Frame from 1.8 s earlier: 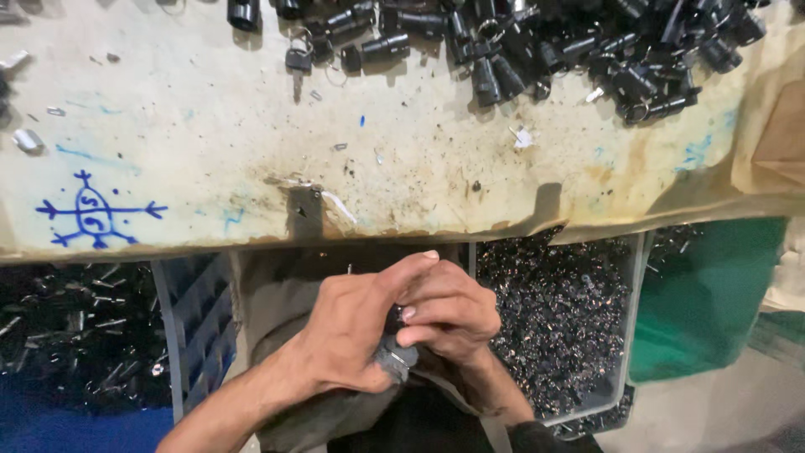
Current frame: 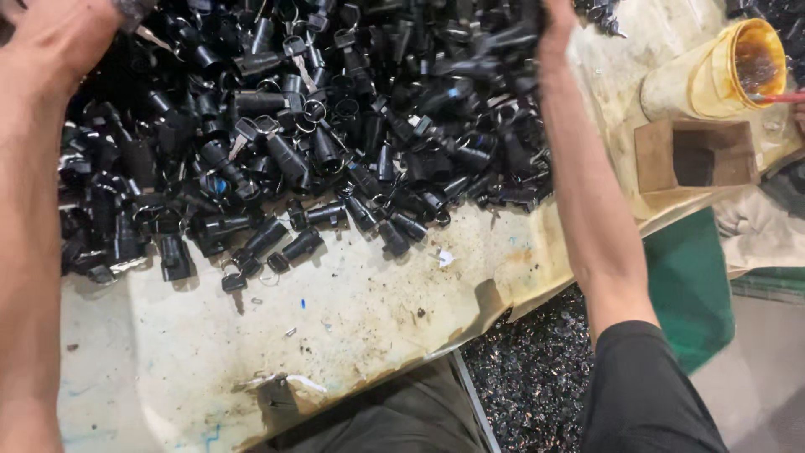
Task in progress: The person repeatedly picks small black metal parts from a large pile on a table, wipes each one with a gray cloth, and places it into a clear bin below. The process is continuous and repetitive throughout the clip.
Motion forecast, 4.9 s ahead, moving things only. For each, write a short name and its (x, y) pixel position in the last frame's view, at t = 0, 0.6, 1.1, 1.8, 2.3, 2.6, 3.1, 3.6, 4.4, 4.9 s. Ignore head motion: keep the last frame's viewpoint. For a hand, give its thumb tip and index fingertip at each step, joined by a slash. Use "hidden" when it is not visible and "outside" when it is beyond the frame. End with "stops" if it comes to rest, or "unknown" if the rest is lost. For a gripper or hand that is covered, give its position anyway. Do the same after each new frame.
pile of black lock barrels with keys: hidden (266, 162) (234, 177) (166, 118) (185, 187) (284, 246) stops
black lock barrel: hidden hidden hidden hidden hidden (423, 258) (391, 285) (347, 441) outside outside
handful of small black switch caps: hidden hidden hidden hidden hidden hidden (539, 352) (502, 373) (439, 431) (395, 443)

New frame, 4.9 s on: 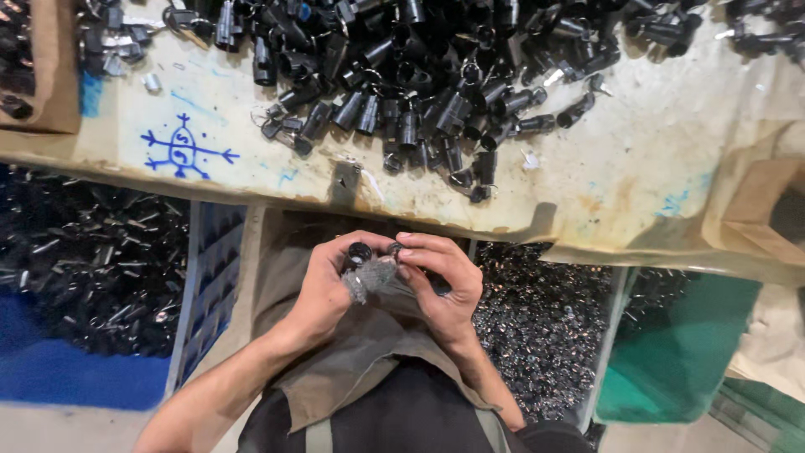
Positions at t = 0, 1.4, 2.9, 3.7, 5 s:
black lock barrel: (316, 121) (316, 121) (316, 121) (316, 121) (403, 304)
handful of small black switch caps: (425, 271) (453, 274) (462, 275) (467, 267) hidden
left hand: (389, 270)/(392, 250) (300, 192)/(312, 174) (404, 286)/(415, 213) (234, 278)/(185, 212) (384, 338)/(438, 242)
right hand: (400, 267)/(409, 250) (474, 256)/(460, 231) (447, 266)/(453, 255) (482, 250)/(465, 235) (411, 308)/(413, 293)

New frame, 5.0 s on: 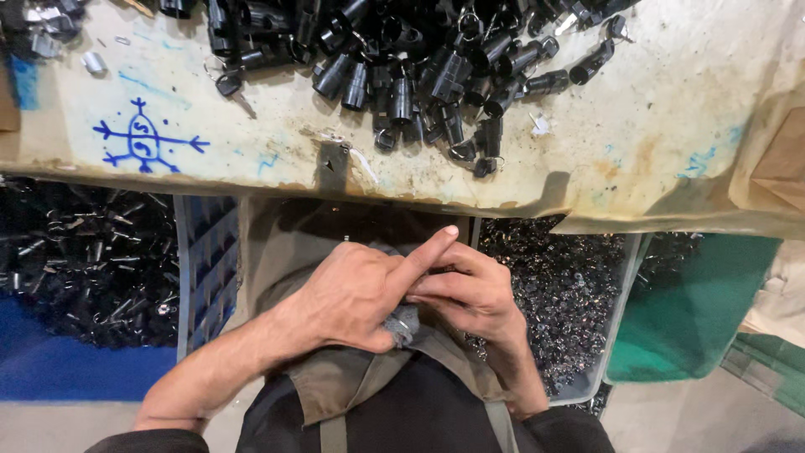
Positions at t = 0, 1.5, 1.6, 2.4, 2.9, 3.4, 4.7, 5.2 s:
black lock barrel: (267, 57) (406, 273) (406, 280) hidden hidden hidden hidden hidden
black lock barrel: hidden hidden hidden (216, 25) (145, 49) (406, 279) hidden hidden
black lock barrel: hidden hidden hidden hidden hidden hidden (148, 77) (410, 276)
handful of small black switch caps: hidden hidden hidden (454, 258) (447, 250) hidden (459, 235) (417, 277)
left hand: (388, 328)/(440, 224) (412, 294)/(436, 209) (406, 304)/(442, 212) (252, 67)/(189, 11) (148, 93)/(162, 50) (399, 317)/(426, 211) (131, 106)/(208, 117) (407, 308)/(437, 215)
right hand: (415, 297)/(415, 282) (420, 275)/(426, 268) (415, 280)/(421, 271) (472, 240)/(442, 242) (473, 244)/(441, 228) (411, 284)/(422, 272) (473, 237)/(456, 211) (422, 286)/(433, 273)

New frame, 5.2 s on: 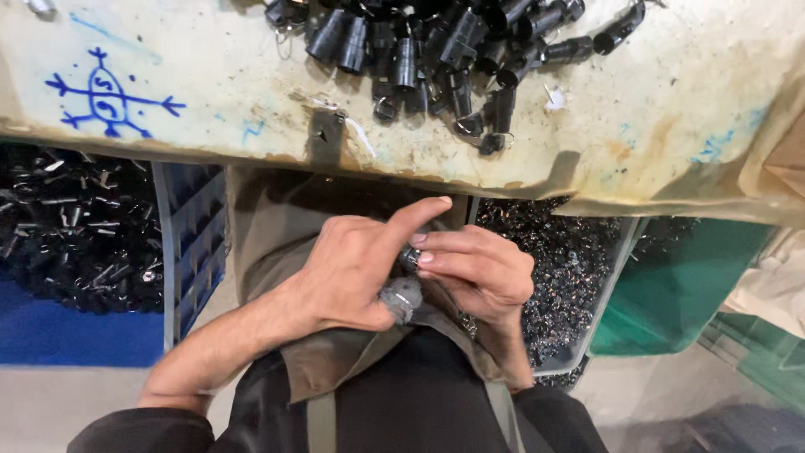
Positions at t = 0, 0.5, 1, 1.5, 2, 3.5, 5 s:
black lock barrel: (405, 258) (412, 257) (341, 266) hidden hidden hidden hidden
handful of small black switch caps: (413, 259) (421, 256) (439, 237) (455, 221) (469, 239) hidden hidden
left hand: (401, 290)/(437, 195) (410, 281)/(438, 183) (329, 288)/(353, 187) (224, 7)/outside (298, 191)/(295, 142) (184, 251)/(88, 184) (368, 216)/(359, 201)
right hand: (418, 268)/(430, 257) (421, 263)/(433, 248) (383, 259)/(383, 248) (478, 231)/(446, 206) (495, 251)/(485, 237) (536, 228)/(555, 214) (597, 277)/(600, 259)

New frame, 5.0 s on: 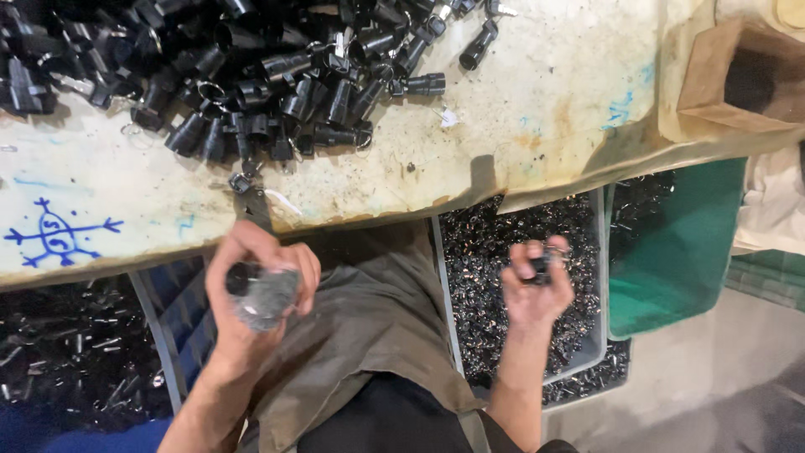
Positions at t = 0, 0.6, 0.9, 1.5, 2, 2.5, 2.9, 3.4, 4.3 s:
black lock barrel: (243, 278) (372, 289) (333, 277) hidden hidden hidden hidden hidden hidden
black lock barrel: hidden hidden hidden outside (299, 279) (321, 281) (330, 278) (340, 282) (357, 303)
handful of small black switch caps: (541, 267) (418, 269) (396, 273) (368, 257) (380, 261) (363, 259) hidden hidden hidden
left hand: (284, 270)/(281, 259) (371, 305)/(376, 277) (364, 279)/(354, 261) outside (324, 273)/(315, 247) (343, 278)/(333, 254) (339, 300)/(338, 216) (349, 304)/(351, 219) (362, 326)/(374, 231)
right hand: (559, 260)/(556, 243) (402, 283)/(407, 262) (370, 270)/(374, 258) (376, 221)/(341, 220) (388, 226)/(371, 238) (368, 245)/(364, 242) (343, 283)/(343, 275) (354, 285)/(363, 276) (367, 308)/(366, 297)

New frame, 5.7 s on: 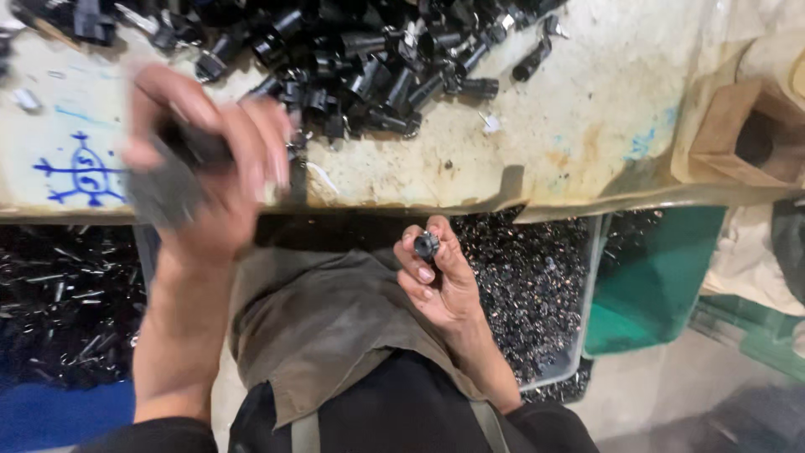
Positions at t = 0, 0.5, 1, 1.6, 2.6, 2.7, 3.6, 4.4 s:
black lock barrel: (201, 141) (357, 262) (379, 290) (363, 318) hidden hidden hidden hidden
black lock barrel: (262, 93) (262, 93) (262, 93) (262, 93) (229, 115) (281, 235) hidden hidden
handful of small black switch caps: (426, 248) (433, 277) hidden hidden (436, 242) (427, 256) hidden (445, 223)
left hand: (160, 173)/(221, 129) (381, 280)/(376, 239) (386, 312)/(408, 222) (344, 335)/(386, 222) (240, 141)/(222, 99) (325, 261)/(301, 210) (260, 292)/(222, 212) (187, 102)/(209, 97)
right hand: (448, 249)/(438, 239) (446, 285)/(452, 265) (379, 290)/(391, 282) (367, 304)/(356, 295) (455, 240)/(434, 211) (455, 253)/(446, 223) (416, 252)/(407, 235) (464, 225)/(442, 195)

